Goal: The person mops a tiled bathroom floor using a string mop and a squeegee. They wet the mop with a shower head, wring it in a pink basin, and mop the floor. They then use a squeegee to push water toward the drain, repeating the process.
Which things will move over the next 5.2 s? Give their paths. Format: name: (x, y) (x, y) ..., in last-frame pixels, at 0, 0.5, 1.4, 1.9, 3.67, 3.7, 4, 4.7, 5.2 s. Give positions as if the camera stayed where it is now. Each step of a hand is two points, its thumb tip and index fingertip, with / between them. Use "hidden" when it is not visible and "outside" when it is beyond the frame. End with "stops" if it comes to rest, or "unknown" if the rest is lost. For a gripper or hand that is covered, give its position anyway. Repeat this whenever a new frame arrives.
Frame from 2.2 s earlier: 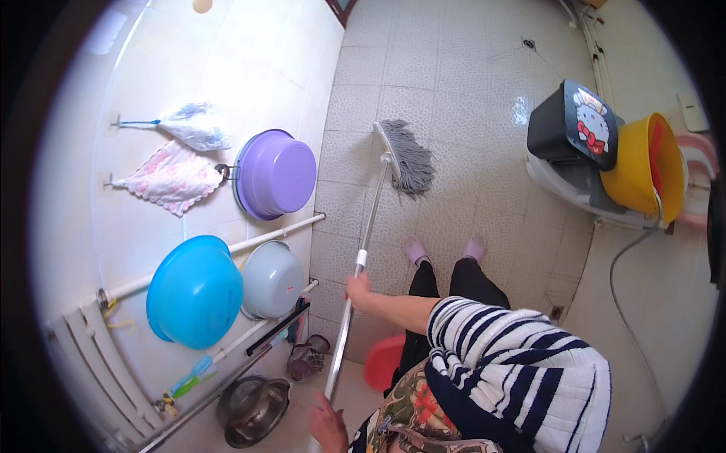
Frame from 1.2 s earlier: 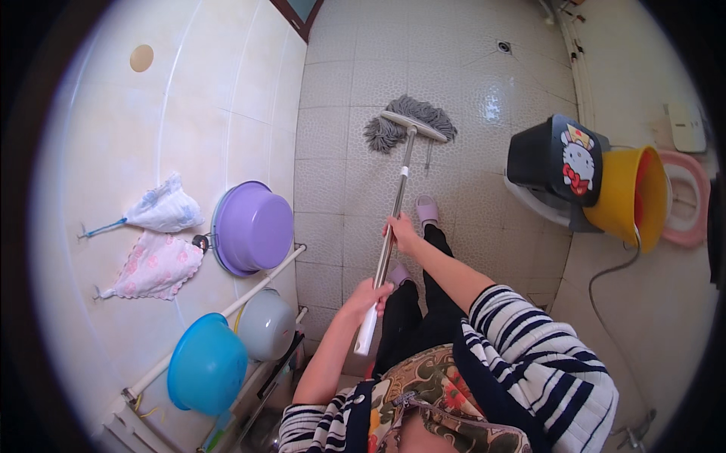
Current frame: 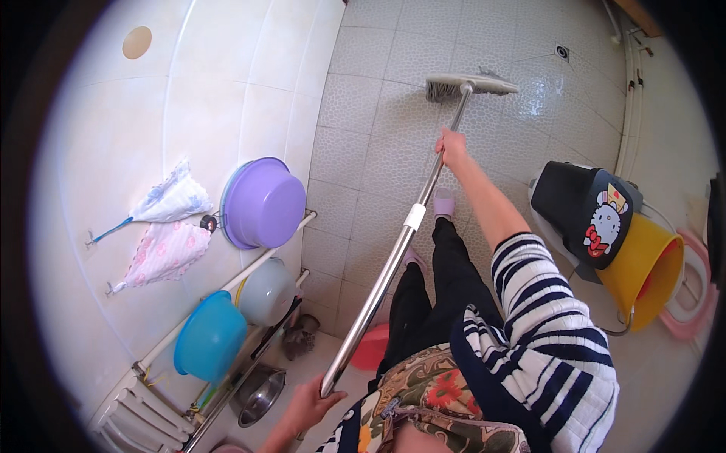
gray string mop with metal handle: (415, 216) (412, 220) (439, 150) (413, 195) outside outside outside outside outside
left hand: (340, 391)/(330, 385) (343, 407)/(347, 408) (391, 301)/(380, 294) (342, 362)/(342, 345) (321, 41)/(321, 38) (325, 34)/(324, 32) outside outside outside
right hand: (442, 127)/(442, 134) (444, 123)/(441, 132) (434, 131)/(443, 133) (377, 239)/(384, 242) (370, 11)/(383, 15) (373, 6)/(386, 8) outside outside outside

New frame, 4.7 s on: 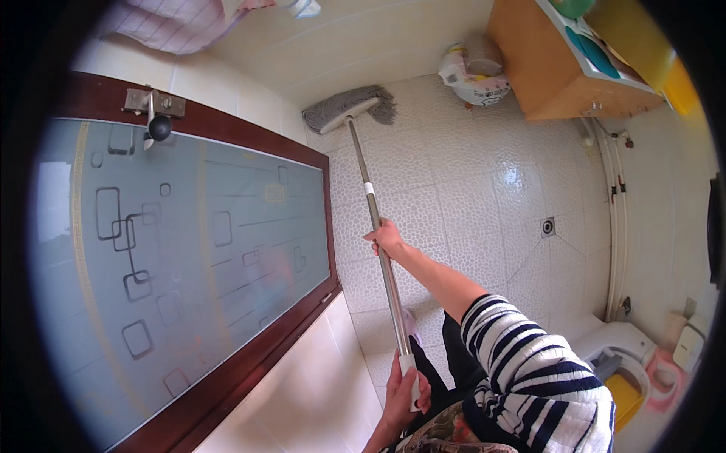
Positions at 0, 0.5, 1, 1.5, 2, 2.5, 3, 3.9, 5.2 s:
gray string mop with metal handle: (369, 188) (413, 235) (452, 290) (567, 179) (515, 260) (504, 287) (593, 293) (486, 305) outside
left hand: (413, 370)/(400, 348) (379, 410)/(371, 385) (350, 429)/(341, 402) (520, 305)/(506, 278) (401, 393)/(398, 364) (378, 395)/(381, 363) (519, 354)/(527, 325) (344, 344)/(369, 315) (444, 448)/(450, 442)
right hand: (366, 236)/(372, 228) (391, 272)/(398, 266) (406, 320)/(416, 319) (531, 197)/(536, 198) (466, 286)/(478, 284) (450, 302)/(466, 302) (554, 290)/(560, 290) (443, 280)/(436, 278) (440, 433)/(431, 435)

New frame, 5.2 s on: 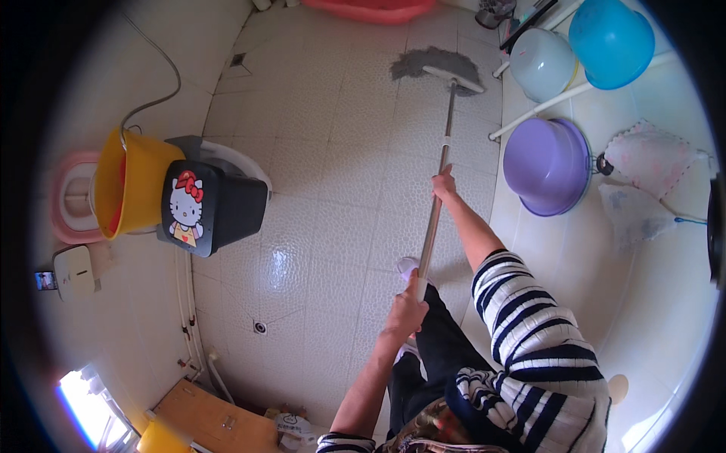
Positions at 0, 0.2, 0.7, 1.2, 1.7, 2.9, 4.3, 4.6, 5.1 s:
gray string mop with metal handle: (446, 142) (436, 182) (331, 345) (343, 344) (452, 269) (401, 388) (486, 210) (405, 297) (300, 428)
left hand: (421, 307)/(413, 273) (389, 355)/(384, 322) outside/(260, 439) outside/(251, 433) (384, 408)/(381, 376) (321, 348)/(354, 360) (584, 37)/(586, 86) (561, 120)/(552, 176) (315, 381)/(325, 394)
right hand: (434, 178)/(449, 167) (419, 223)/(439, 208) (301, 376)/(319, 368) (299, 371)/(313, 363) (417, 267)/(429, 265) (382, 345)/(381, 344) (547, 151)/(523, 154) (460, 240)/(440, 245) (325, 383)/(312, 385)

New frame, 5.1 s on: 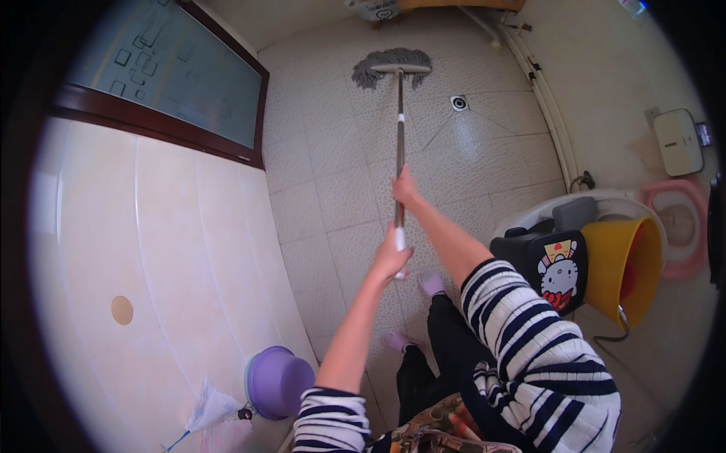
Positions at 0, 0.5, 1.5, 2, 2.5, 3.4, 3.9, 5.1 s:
gray string mop with metal handle: (400, 119) (398, 242) (443, 376) (546, 367) (442, 396) (541, 426) (503, 413) outside
left hand: (409, 249)/(393, 218) (371, 395)/(362, 369) outside (455, 438)/(477, 416) outside/(346, 443) (492, 448)/(511, 437) (447, 425)/(472, 414) (386, 441)/(398, 444)
right hand: (394, 181)/(407, 163) (374, 323)/(391, 309) (406, 377)/(406, 380) (517, 359)/(522, 359) (401, 393)/(404, 391) (523, 410)/(523, 410) (482, 392)/(480, 394) (386, 430)/(382, 432)

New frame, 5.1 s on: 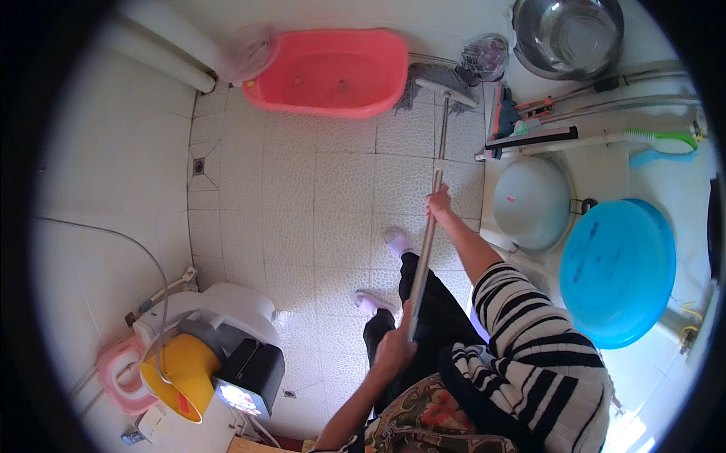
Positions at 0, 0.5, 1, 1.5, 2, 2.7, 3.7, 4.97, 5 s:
gray string mop with metal handle: (439, 165) (397, 268) (350, 372) (432, 307) (379, 360) (334, 416) (349, 447) (320, 338) (320, 333)
left hand: (410, 344)/(402, 302) (352, 415)/(347, 389) outside (374, 431)/(375, 407) outside/(333, 444) outside outside outside/(317, 439) outside/(317, 435)
right hand: (430, 195)/(437, 189) (386, 284)/(396, 272) (330, 393)/(352, 379) (410, 311)/(420, 301) (368, 355)/(386, 341) (308, 418)/(321, 409) (332, 434)/(343, 425) (316, 340)/(337, 320) (316, 334)/(337, 313)

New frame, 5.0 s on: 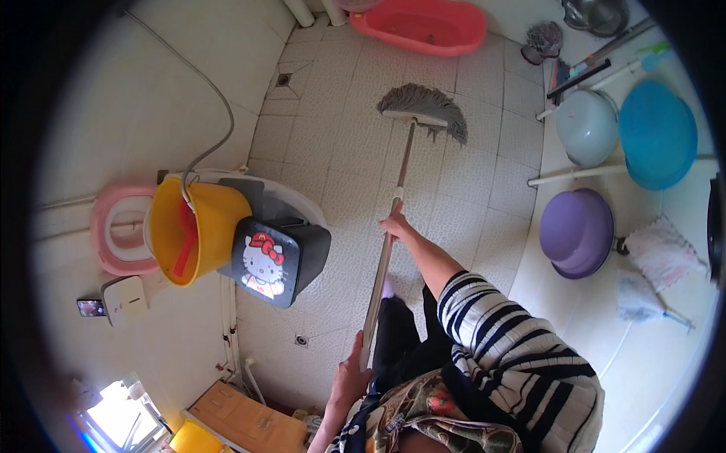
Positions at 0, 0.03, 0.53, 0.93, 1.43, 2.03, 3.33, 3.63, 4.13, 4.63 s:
gray string mop with metal handle: (399, 193) (400, 186) (398, 125) (414, 152) (422, 167) (426, 74) (447, 82) (439, 54) (426, 14) (428, 33)
left hand: (369, 375)/(356, 336) (372, 368)/(359, 328) (359, 295)/(349, 255) (369, 354)/(361, 354) (385, 394)/(368, 383) (397, 275)/(396, 268) (436, 313)/(420, 297) (451, 241)/(438, 188) (450, 64)/(430, 46) (460, 72)/(431, 67)
right hand: (379, 224)/(406, 207) (381, 216)/(408, 199) (391, 140)/(396, 146) (402, 160)/(408, 163) (401, 170)/(408, 173) (415, 88)/(421, 91) (430, 79)/(438, 78) (430, 67)/(435, 70) (427, 39)/(436, 39) (427, 61)/(437, 61)

